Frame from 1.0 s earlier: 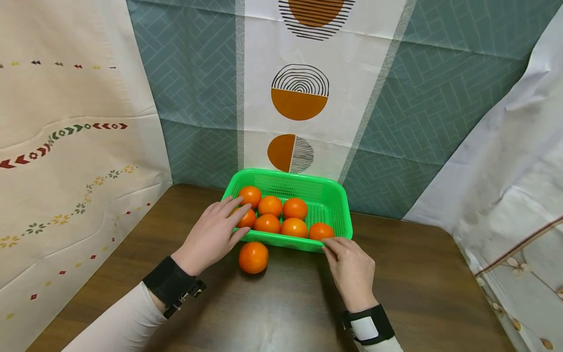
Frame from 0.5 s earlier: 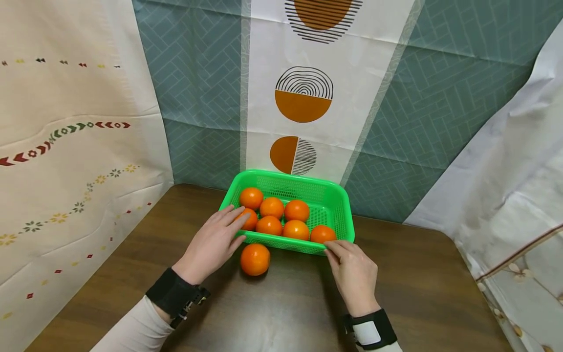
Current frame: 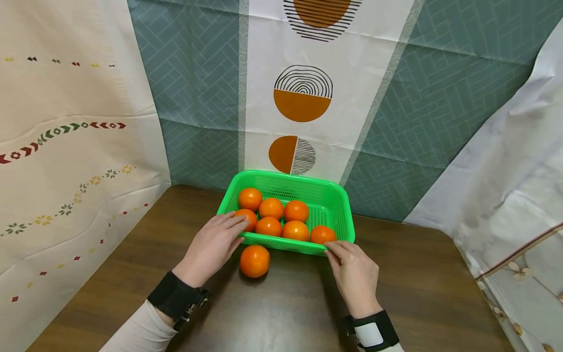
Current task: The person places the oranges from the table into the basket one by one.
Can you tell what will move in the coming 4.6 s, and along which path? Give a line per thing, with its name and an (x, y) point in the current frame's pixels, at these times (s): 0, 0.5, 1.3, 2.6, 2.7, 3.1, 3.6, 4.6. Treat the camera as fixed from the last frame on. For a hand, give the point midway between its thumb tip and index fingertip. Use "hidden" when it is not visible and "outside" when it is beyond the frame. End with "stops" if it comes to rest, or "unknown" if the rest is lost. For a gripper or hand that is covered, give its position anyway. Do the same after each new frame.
orange: (254, 261) (254, 261) (254, 261) (254, 261) (254, 261) (254, 262) (255, 262) (270, 271)
right hand: (323, 248) (324, 248) (304, 252) (247, 274) (247, 273) (246, 271) (247, 270) (260, 280)

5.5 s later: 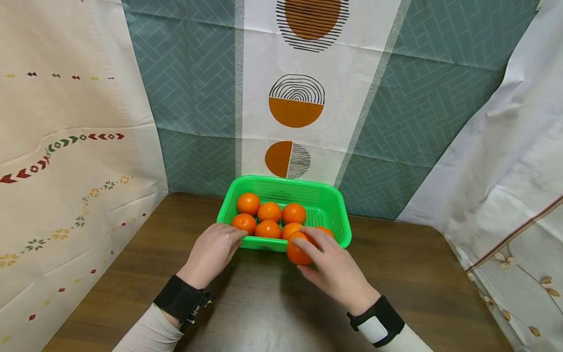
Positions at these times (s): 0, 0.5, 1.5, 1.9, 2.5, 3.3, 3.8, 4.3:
orange: (301, 248) (317, 225) (322, 213) (320, 213) (320, 213) (319, 216) stops
right hand: (294, 256) (309, 230) (313, 213) stops

